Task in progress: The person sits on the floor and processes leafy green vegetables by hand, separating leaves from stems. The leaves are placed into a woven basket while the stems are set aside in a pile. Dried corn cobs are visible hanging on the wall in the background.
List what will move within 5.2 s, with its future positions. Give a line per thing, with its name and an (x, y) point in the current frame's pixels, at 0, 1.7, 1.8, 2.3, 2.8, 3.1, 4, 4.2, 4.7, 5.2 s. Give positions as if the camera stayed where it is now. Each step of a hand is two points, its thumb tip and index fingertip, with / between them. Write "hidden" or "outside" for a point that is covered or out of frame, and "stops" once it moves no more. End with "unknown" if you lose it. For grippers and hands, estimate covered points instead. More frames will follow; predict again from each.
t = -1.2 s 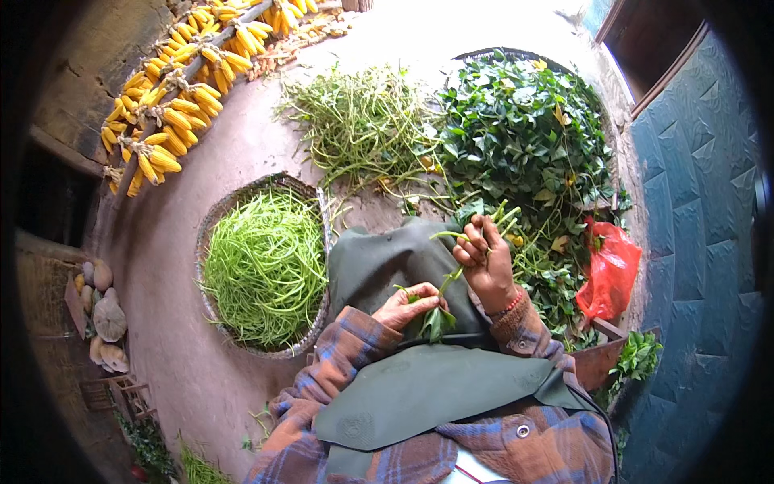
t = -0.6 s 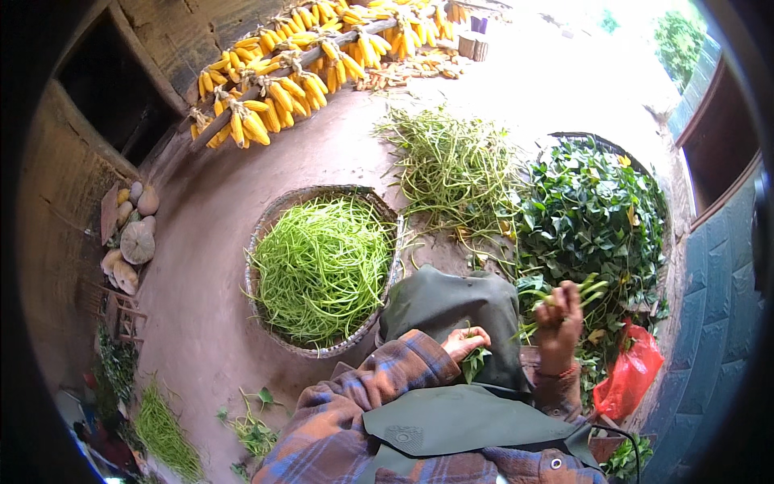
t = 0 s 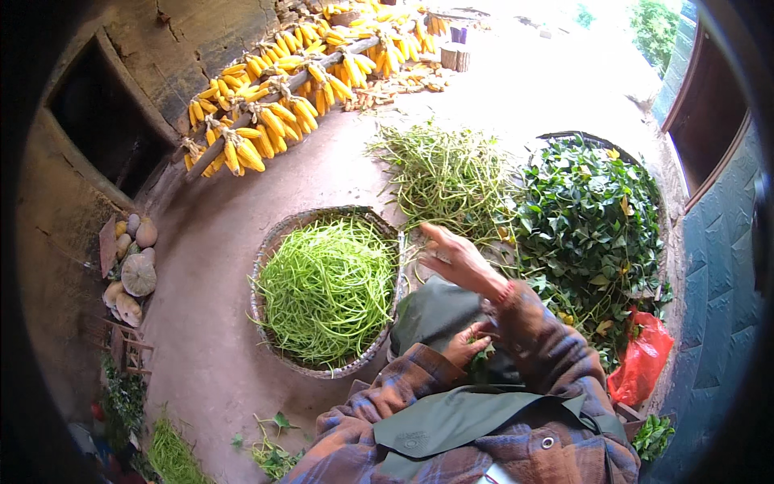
long leafy vine: hidden (566, 337) (589, 338) (673, 282) (577, 302) (558, 321) (532, 273) (535, 273) (563, 285) (513, 385)
thick green vine with leaf stalks: hidden hidden hidden hidden hidden hidden (532, 369) (525, 371) (585, 356) (615, 293)
left hand: (491, 336)/(496, 322) (490, 324)/(495, 331) (490, 326)/(495, 332) (489, 322)/(498, 322) (473, 303)/(477, 294) (478, 286)/(480, 282) (456, 218)/(450, 211) (463, 218)/(462, 207) (457, 287)/(470, 279) (424, 374)/(437, 367)
right hand: (425, 264)/(425, 224) (558, 333)/(556, 339) (600, 330)/(596, 334) (732, 281)/(731, 269) (573, 297)/(565, 293) (541, 334)/(531, 325) (509, 381)/(509, 380) (503, 383)/(501, 383) (591, 367)/(592, 362) (623, 310)/(629, 302)

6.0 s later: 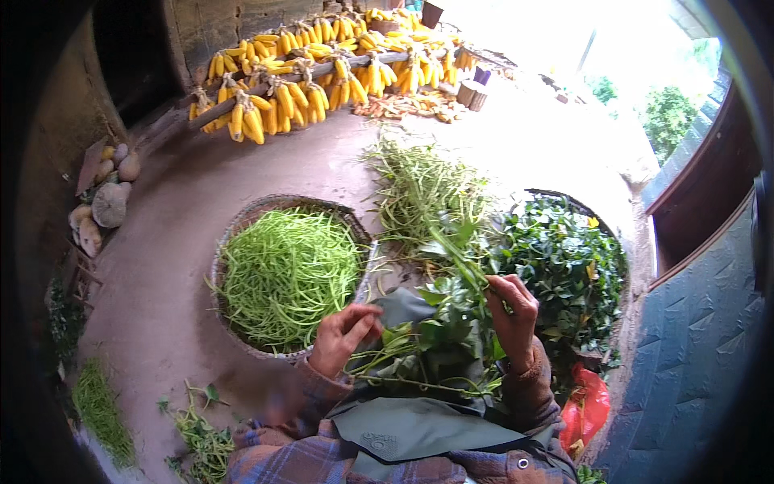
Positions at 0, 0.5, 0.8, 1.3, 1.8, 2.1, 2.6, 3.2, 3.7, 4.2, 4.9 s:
thick green vine with leaf stalks: (474, 276) (482, 281) (469, 269) (455, 281) (449, 285) (481, 305) (482, 284) (536, 274) (477, 273) (496, 271) (499, 274)
bunch of leaf stalks: hidden hidden hidden hidden hidden hidden (425, 306) (430, 284) (460, 296) (471, 296) (458, 299)
left hand: (370, 320)/(379, 316) (467, 261)/(480, 250) (447, 264)/(451, 257) (450, 277)/(446, 275) (448, 286)/(455, 290) (432, 320)/(434, 328) (425, 283)/(433, 283) (433, 277)/(438, 286) (494, 314)/(494, 313) (472, 304)/(464, 321) (458, 305)/(463, 317)
right hand: (491, 291)/(491, 278) (504, 294)/(492, 293) (492, 292)/(481, 291) (475, 302)/(477, 292) (484, 304)/(486, 297) (524, 302)/(524, 295) (513, 306)/(515, 297) (551, 295)/(548, 291) (514, 298)/(516, 286) (531, 292)/(534, 287) (533, 297)/(534, 294)

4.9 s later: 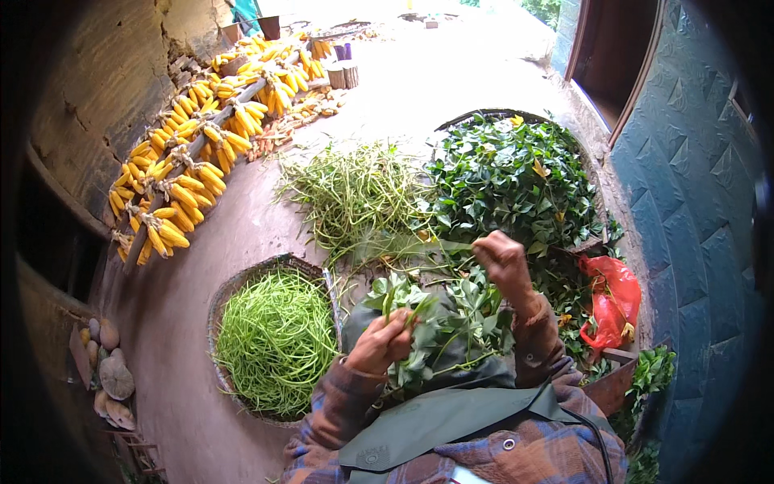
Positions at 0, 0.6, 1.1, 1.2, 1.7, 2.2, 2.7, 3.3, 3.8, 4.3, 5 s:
thick green vine with leaf stalks: (435, 246) (405, 266) (462, 254) (447, 261) (429, 268) (431, 264) (467, 246) (440, 273) (431, 274) (411, 308) (402, 304)
bunch of leaf stalks: (397, 305) (408, 304) (396, 301) (403, 301) (397, 301) (395, 304) (334, 292) (365, 297) (391, 307) (364, 286) (377, 298)
left hand: (399, 310)/(414, 317) (426, 310)/(434, 316) (411, 303)/(422, 303) (425, 299)/(433, 295) (425, 307)/(423, 303) (417, 305)/(417, 297) (330, 285)/(339, 285) (385, 298)/(386, 291) (419, 319)/(419, 315) (374, 290)/(375, 290) (393, 296)/(401, 300)
right hand: (476, 254)/(475, 250) (448, 282)/(441, 271) (479, 253)/(464, 240) (462, 263)/(446, 246) (443, 275)/(433, 261) (429, 282)/(431, 265) (477, 258)/(465, 252) (448, 271)/(443, 269) (434, 289)/(431, 290) (430, 315)/(423, 314) (428, 292)/(422, 297)

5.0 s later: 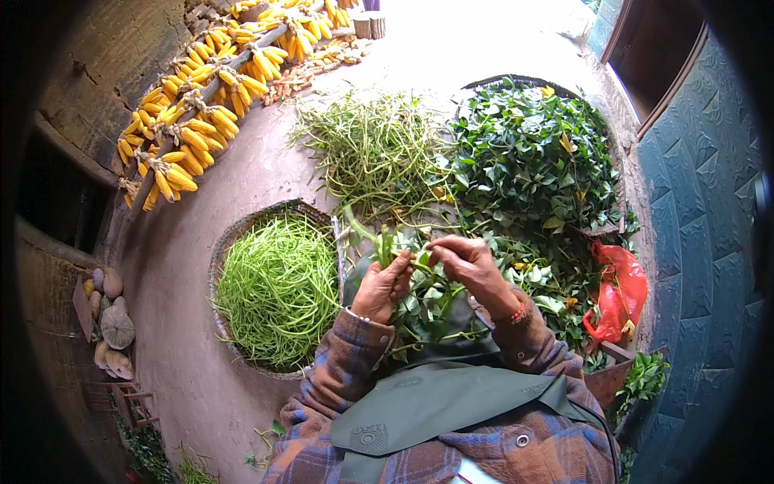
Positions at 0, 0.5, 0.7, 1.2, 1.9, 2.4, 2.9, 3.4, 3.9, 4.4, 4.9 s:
thick green vine with leaf stalks: (411, 263) (400, 260) (392, 259) (370, 258) (359, 258) (354, 268) (336, 277) (384, 256) (410, 245) (418, 256) (482, 249)
bunch of leaf stalks: (386, 254) (357, 256) (358, 256) (356, 263) (361, 268) (382, 271) (374, 271) (394, 271) (380, 265) (346, 253) (282, 244)
left hand: (403, 253)/(410, 258) (370, 249)/(383, 254) (374, 251)/(385, 255) (381, 257)/(385, 259) (386, 266)/(390, 267) (408, 271)/(409, 267) (397, 262)/(399, 259) (408, 269)/(426, 273) (379, 261)/(408, 258) (366, 251)/(372, 244) (293, 233)/(292, 230)
right hand: (441, 253)/(434, 257) (427, 272)/(432, 263) (427, 269)/(429, 260) (427, 276)/(429, 269) (447, 268)/(446, 259) (435, 273)/(439, 270) (482, 223)/(485, 229) (423, 270)/(425, 262) (445, 266)/(439, 269) (460, 270)/(452, 272) (528, 277)/(522, 279)

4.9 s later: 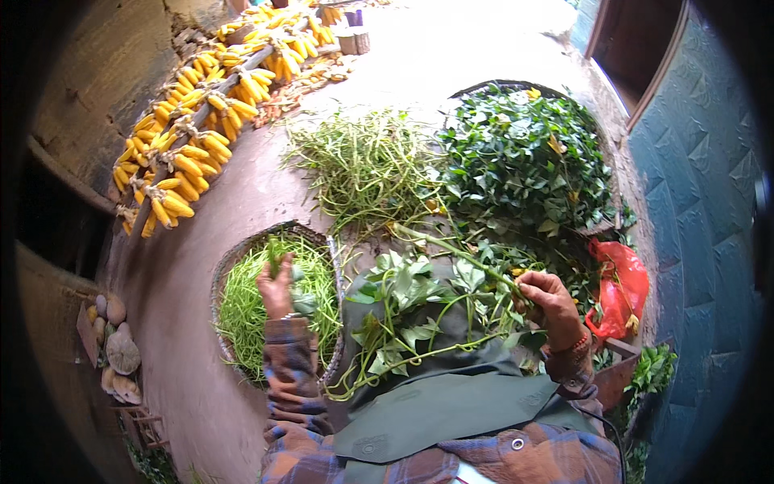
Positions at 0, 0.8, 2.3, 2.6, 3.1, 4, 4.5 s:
thick green vine with leaf stalks: (472, 260) (457, 256) hidden hidden hidden hidden hidden
bunch of leaf stalks: (278, 266) (387, 221) (372, 190) (336, 185) (304, 294) (312, 284) (314, 281)
pale knobbly vine with few leaves: hidden hidden hidden hidden (455, 243) (457, 238) (515, 169)
left hand: (288, 255)/(287, 252) (399, 222)/(407, 222) (386, 191)/(384, 189) (343, 172)/(348, 174) (288, 272)/(291, 274) (295, 268)/(295, 267) (293, 265)/(294, 263)
right hand: (520, 286)/(514, 287) (502, 282)/(496, 285) (509, 257)/(515, 259) (514, 231)/(514, 225) (465, 256)/(464, 257) (466, 258)/(467, 254) (522, 180)/(518, 178)

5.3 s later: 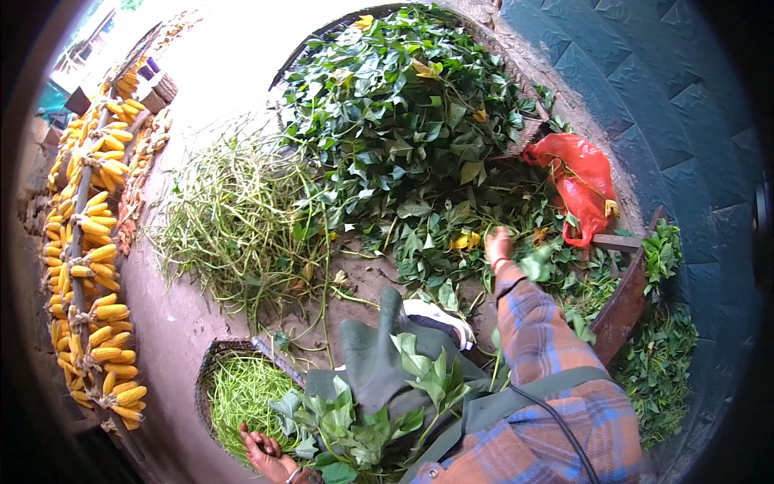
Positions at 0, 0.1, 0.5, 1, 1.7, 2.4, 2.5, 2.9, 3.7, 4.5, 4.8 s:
bunch of leaf stalks: (269, 430) (270, 428) (256, 423) (264, 414) (240, 431) (294, 475) (329, 465) (371, 437) (395, 438) (338, 413) (192, 344)
pale knobbly vine with few leaves: (493, 242) (502, 245) (473, 271) (481, 259) (553, 191) (573, 281) (550, 312) (380, 430) (401, 422) (344, 407) (219, 326)
left hand: (240, 432)/(250, 434) (240, 430)/(249, 432) (231, 422)/(239, 420) (235, 412)/(242, 408) (214, 428)/(231, 436) (284, 476)/(282, 454) (344, 467)/(348, 438) (409, 434)/(407, 404) (433, 435)/(430, 410) (357, 408)/(362, 397) (166, 337)/(180, 322)
right hand: (484, 235)/(489, 229) (498, 235)/(508, 227) (464, 269)/(465, 267) (490, 256)/(493, 250) (570, 213)/(568, 206) (581, 296)/(584, 294) (560, 332)/(564, 333) (469, 449)/(465, 452) (583, 196)/(577, 145) (553, 220)/(556, 228) (533, 215)/(545, 185)

